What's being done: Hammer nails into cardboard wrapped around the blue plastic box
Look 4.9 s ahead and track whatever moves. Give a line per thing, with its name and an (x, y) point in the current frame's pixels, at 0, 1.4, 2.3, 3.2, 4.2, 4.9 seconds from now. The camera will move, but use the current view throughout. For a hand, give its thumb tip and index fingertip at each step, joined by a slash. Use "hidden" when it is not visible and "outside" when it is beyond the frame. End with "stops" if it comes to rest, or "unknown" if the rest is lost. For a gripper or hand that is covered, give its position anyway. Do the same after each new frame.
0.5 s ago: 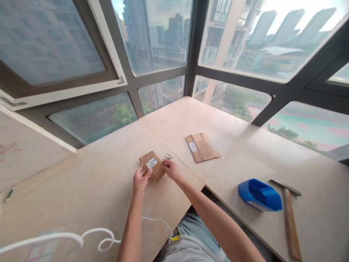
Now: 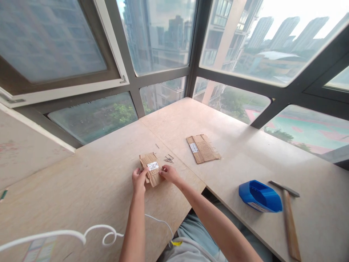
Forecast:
creased cardboard strip with white label: (152, 169) (259, 206) (265, 190) (267, 218) (267, 200) (264, 195)
blue plastic box: (260, 197) (260, 197) hidden (272, 204) (256, 208) (258, 209)
left hand: (149, 167)/(143, 167) (253, 201)/(237, 185) (255, 185)/(250, 181) (250, 186)/(246, 184) (255, 210)/(238, 171) (257, 201)/(256, 181)
right hand: (160, 172)/(161, 172) (284, 218)/(273, 206) (292, 194)/(284, 194) (302, 235)/(295, 233) (291, 204)/(288, 206) (287, 199)/(288, 191)

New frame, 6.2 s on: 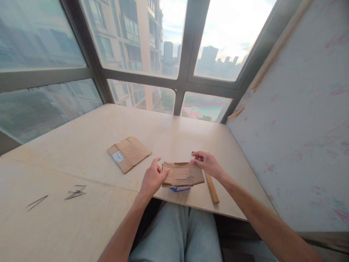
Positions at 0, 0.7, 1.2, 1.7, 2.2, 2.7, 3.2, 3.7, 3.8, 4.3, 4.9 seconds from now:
wooden-handled hammer: (209, 178) (209, 178) (209, 178) (209, 178) (209, 178) (209, 178) (209, 178) (209, 174) (208, 175) (216, 177) (200, 177)
thin metal nail: hidden hidden hidden hidden hidden hidden hidden (69, 192) (75, 184) (171, 160) (173, 162)
left hand: (167, 168)/(162, 159) (166, 171)/(163, 164) (167, 167)/(163, 164) (170, 168)/(168, 165) (167, 165)/(165, 165) (109, 186)/(107, 183) (76, 198)/(79, 195) (73, 189)/(75, 191) (78, 182)/(80, 181) (173, 160)/(175, 160) (170, 162)/(173, 162)
right hand: (191, 160)/(191, 157) (192, 167)/(192, 167) (195, 163)/(193, 165) (196, 164)/(197, 168) (198, 162)/(196, 167) (208, 180)/(208, 175) (212, 178)/(213, 175) (207, 178)/(211, 174) (206, 177)/(210, 173) (211, 176)/(212, 177) (193, 178)/(192, 178)

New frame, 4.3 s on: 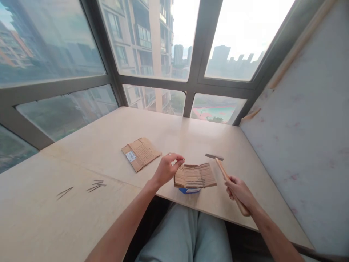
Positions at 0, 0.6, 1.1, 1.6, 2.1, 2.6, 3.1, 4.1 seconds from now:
wooden-handled hammer: (228, 182) (211, 181) (215, 189) (230, 193) (210, 182) (213, 183) (219, 187) (215, 192)
thin metal nail: (182, 161) (183, 163) (184, 163) (185, 163) (185, 163) (186, 163) (185, 166) (185, 168)
left hand: (183, 161)/(185, 161) (180, 164)/(183, 163) (181, 164)/(185, 163) (183, 164)/(186, 163) (183, 165)/(186, 163) (183, 167)/(187, 163) stops
right hand: (223, 181)/(224, 181) (203, 181)/(202, 180) (213, 187)/(209, 189) (224, 189)/(218, 187) (200, 170)/(203, 177) (204, 172)/(205, 178) (210, 179)/(210, 187) (202, 186)/(205, 191)

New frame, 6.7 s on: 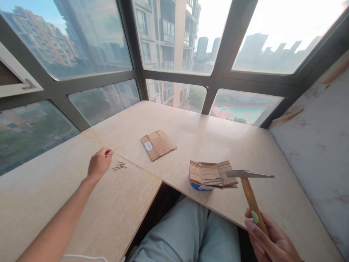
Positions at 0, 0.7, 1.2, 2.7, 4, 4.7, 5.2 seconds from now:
wooden-handled hammer: hidden (259, 222) (257, 221) (251, 221) (229, 194) (234, 198) (234, 198)
thin metal nail: (112, 151) (223, 159) (223, 157) (220, 159) (215, 159) (210, 158) (210, 157)
left hand: (113, 152)/(112, 154) (200, 160)/(199, 158) (204, 156)/(204, 152) (203, 162)/(204, 153) (201, 164)/(203, 154) (201, 165)/(202, 157) (201, 165)/(203, 159)

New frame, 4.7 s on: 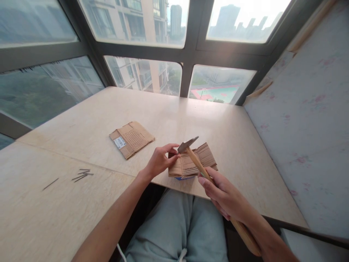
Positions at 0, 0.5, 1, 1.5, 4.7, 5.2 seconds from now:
wooden-handled hammer: (214, 187) (215, 187) (216, 187) (216, 188) hidden (225, 214)
left hand: (180, 156)/(180, 147) (179, 156)/(181, 148) (180, 156)/(180, 154) (181, 155)/(179, 157) (184, 148)/(185, 149) (186, 153)/(190, 145)

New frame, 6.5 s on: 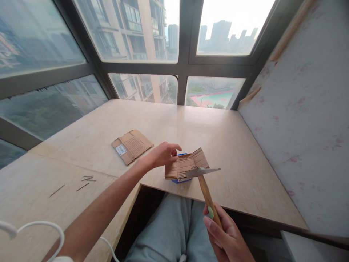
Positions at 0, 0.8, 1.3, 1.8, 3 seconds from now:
wooden-handled hammer: (213, 211) (204, 189) (205, 188) (208, 188) (209, 185)
left hand: (176, 157)/(182, 153) (178, 159)/(179, 147) (178, 159)/(177, 145) (178, 160)/(178, 150) (177, 161)/(179, 153)
right hand: (205, 215)/(205, 217) (191, 177)/(192, 183) (192, 177)/(195, 184) (192, 178)/(195, 183) (195, 176)/(197, 181)

